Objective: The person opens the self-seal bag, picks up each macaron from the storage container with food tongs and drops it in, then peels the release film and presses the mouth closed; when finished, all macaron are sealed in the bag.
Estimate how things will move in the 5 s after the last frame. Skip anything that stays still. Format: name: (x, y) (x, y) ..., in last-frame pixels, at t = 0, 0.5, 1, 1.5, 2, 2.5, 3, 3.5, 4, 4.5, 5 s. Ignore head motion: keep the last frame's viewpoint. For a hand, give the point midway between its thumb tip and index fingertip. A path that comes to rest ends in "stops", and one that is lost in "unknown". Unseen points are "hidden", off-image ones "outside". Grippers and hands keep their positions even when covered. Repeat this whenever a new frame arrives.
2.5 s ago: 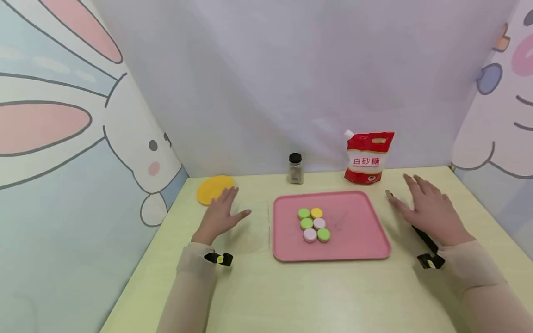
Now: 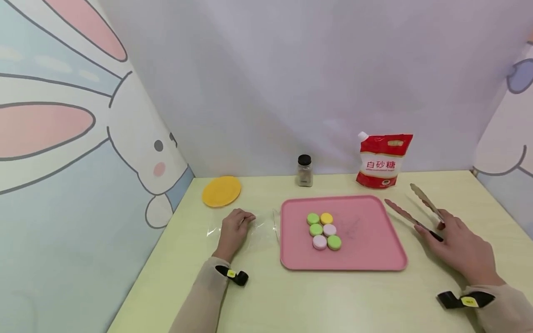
clear self-seal bag: (252, 229) (251, 223) (250, 221) (252, 221) (255, 224) (258, 222) (268, 223) stops
metal food tongs: (426, 218) (382, 217) (335, 216) (317, 204) (278, 220) (275, 219) (330, 210) (354, 214) (350, 215) (351, 213) (352, 218)
green macaron: (313, 218) (313, 218) (313, 218) (291, 203) (258, 224) (257, 230) (256, 236) stops
left hand: (254, 220) (251, 216) (245, 213) (244, 208) (258, 216) (262, 219) stops
right hand: (433, 225) (392, 227) (342, 222) (325, 210) (283, 226) (281, 226) (333, 217) (362, 225) (358, 225) (361, 226) (362, 230)

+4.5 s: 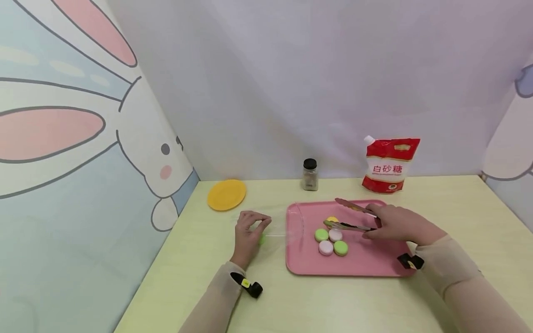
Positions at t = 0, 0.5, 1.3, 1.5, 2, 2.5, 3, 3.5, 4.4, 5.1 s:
metal food tongs: (357, 217) (359, 222) (358, 223) (361, 216) (359, 223) (357, 222) (358, 218) (312, 218) (290, 223) (289, 223)
yellow macaron: (332, 222) (332, 222) (332, 222) (332, 222) (332, 222) (333, 218) (333, 214) (289, 218) (272, 223) (272, 225)
right hand: (367, 230) (369, 234) (367, 235) (368, 228) (367, 230) (367, 234) (367, 230) (321, 229) (297, 231) (297, 232)

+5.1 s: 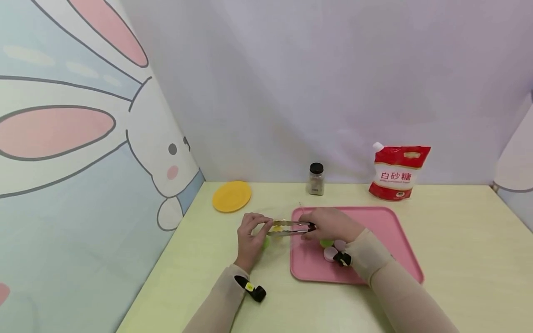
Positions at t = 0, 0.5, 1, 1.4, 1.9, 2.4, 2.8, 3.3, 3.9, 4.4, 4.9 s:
metal food tongs: (294, 228) (296, 227) (297, 228) (304, 225) (346, 224) (357, 229) (354, 231) (358, 217) (352, 229) (356, 224) (357, 224)
green macaron: (326, 243) (326, 243) (326, 243) (326, 243) (326, 243) (326, 243) (326, 243) (333, 224) (334, 225) (339, 216) (338, 216)
right hand: (302, 237) (303, 236) (306, 236) (313, 235) (354, 234) (366, 237) (361, 237) (365, 225) (360, 240) stops

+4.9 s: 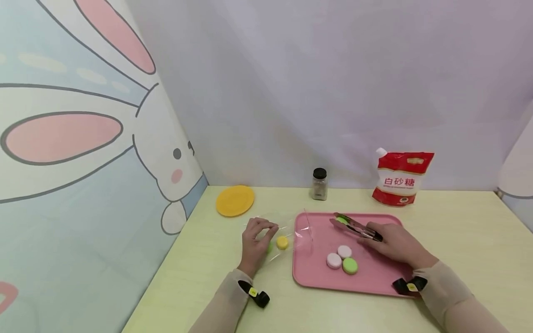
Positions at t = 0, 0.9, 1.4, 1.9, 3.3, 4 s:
metal food tongs: (360, 229) (356, 235) (334, 230) (301, 235) (318, 234) (378, 260)
green macaron: (341, 221) (337, 227) (315, 228) (283, 236) (275, 254) (275, 254)
right hand: (367, 244) (364, 248) (343, 245) (313, 245) (328, 246) (385, 270)

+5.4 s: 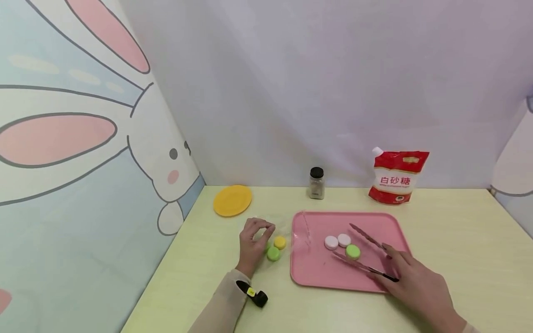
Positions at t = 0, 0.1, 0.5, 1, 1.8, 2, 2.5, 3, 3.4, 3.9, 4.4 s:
metal food tongs: (371, 255) (372, 254) (380, 262) (384, 264) (388, 265) (389, 259) (388, 256) (364, 257) (327, 249) (310, 243) (308, 248)
green macaron: (353, 252) (353, 252) (353, 252) (353, 252) (354, 243) (353, 234) (354, 231) (338, 229) (306, 228) (287, 227) (284, 248)
right hand: (380, 265) (382, 267) (396, 284) (402, 281) (409, 291) (409, 284) (405, 282) (372, 282) (337, 277) (319, 263) (321, 270)

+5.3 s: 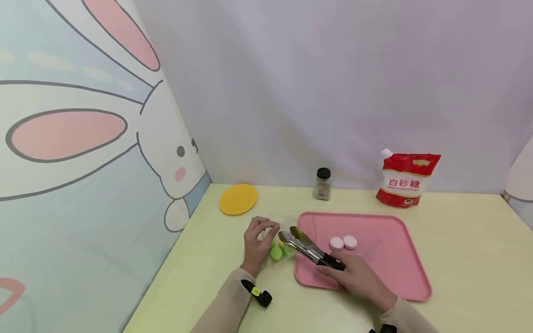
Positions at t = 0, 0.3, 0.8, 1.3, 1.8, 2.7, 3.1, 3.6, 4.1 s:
metal food tongs: (312, 251) (312, 250) (362, 252) (385, 247) (402, 244) (400, 251) (394, 256) (389, 257) (382, 259)
right hand: (326, 273) (326, 273) (377, 278) (399, 274) (412, 263) (411, 269) (409, 271) (403, 274) (397, 278)

